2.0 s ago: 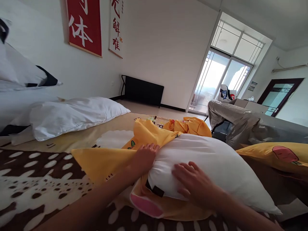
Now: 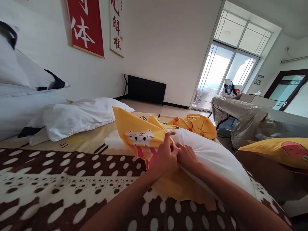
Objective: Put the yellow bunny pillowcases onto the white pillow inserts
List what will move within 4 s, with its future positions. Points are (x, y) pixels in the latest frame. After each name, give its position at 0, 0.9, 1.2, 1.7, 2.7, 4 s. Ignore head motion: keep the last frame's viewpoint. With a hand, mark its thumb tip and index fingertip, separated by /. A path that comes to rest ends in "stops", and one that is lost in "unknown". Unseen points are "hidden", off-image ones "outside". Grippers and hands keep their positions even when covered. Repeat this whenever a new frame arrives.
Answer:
yellow bunny pillowcase: (147, 141) (155, 139) (154, 136) (151, 145) (144, 165) (146, 161)
white pillow insert: (209, 162) (208, 162) (206, 160) (205, 160) (204, 162) (197, 151)
left hand: (175, 149)/(176, 136) (161, 149)/(164, 149) (168, 157)/(166, 164) unknown
right hand: (176, 151)/(173, 149) (178, 151)/(171, 142) (173, 148)/(168, 143) (167, 159)/(167, 158) (165, 166)/(172, 166) (172, 175)/(167, 166)

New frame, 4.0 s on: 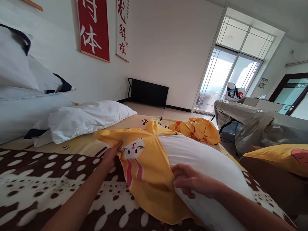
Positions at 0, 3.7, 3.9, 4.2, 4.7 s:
yellow bunny pillowcase: (147, 166) (162, 163) (162, 151) (167, 150) (170, 156)
left hand: (122, 142)/(122, 144) (145, 151)/(140, 158) (148, 160)/(135, 162) (146, 159)/(140, 159) unknown
right hand: (174, 184)/(169, 172) (191, 154)/(194, 155) (154, 154)/(160, 160) (152, 160)/(154, 164) (145, 170)/(149, 171)

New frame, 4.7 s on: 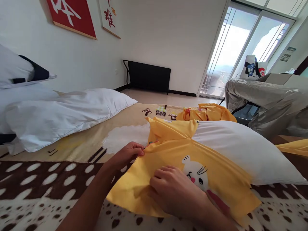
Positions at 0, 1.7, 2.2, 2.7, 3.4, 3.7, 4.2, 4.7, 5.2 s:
yellow bunny pillowcase: (185, 167) (193, 156) (196, 158) (202, 162) (203, 159) (207, 159) (208, 160) (206, 162) (206, 162)
right hand: (150, 193)/(157, 194) (171, 161)/(181, 167) (179, 166)/(180, 170) (175, 156)/(179, 164) (170, 171)/(176, 175) (173, 168)/(181, 165) (175, 163)/(179, 161) (162, 174)/(172, 169) (163, 175)/(175, 175)

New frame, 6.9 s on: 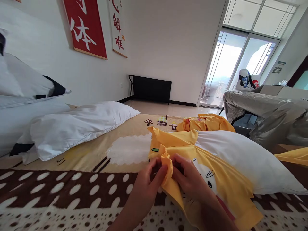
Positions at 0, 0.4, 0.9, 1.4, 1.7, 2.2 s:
yellow bunny pillowcase: (200, 167) (201, 167) (203, 165) (198, 180) (197, 184) (198, 186)
left hand: (169, 165)/(171, 163) (167, 163)/(170, 157) (164, 167)/(163, 161) (145, 191)/(148, 194) (158, 198)/(153, 206) (161, 207)/(154, 203)
right hand: (169, 169)/(171, 173) (169, 166)/(175, 173) (170, 170)/(175, 179) (153, 196)/(158, 198) (153, 202)/(157, 202) (152, 204)/(156, 201)

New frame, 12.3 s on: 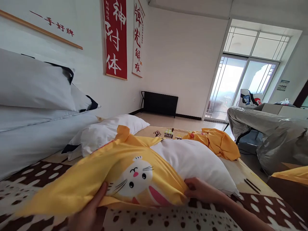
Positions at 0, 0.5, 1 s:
yellow bunny pillowcase: (123, 173) (148, 149) (160, 170)
right hand: (187, 198)/(190, 196) (224, 162)/(236, 174) (192, 186)/(197, 187)

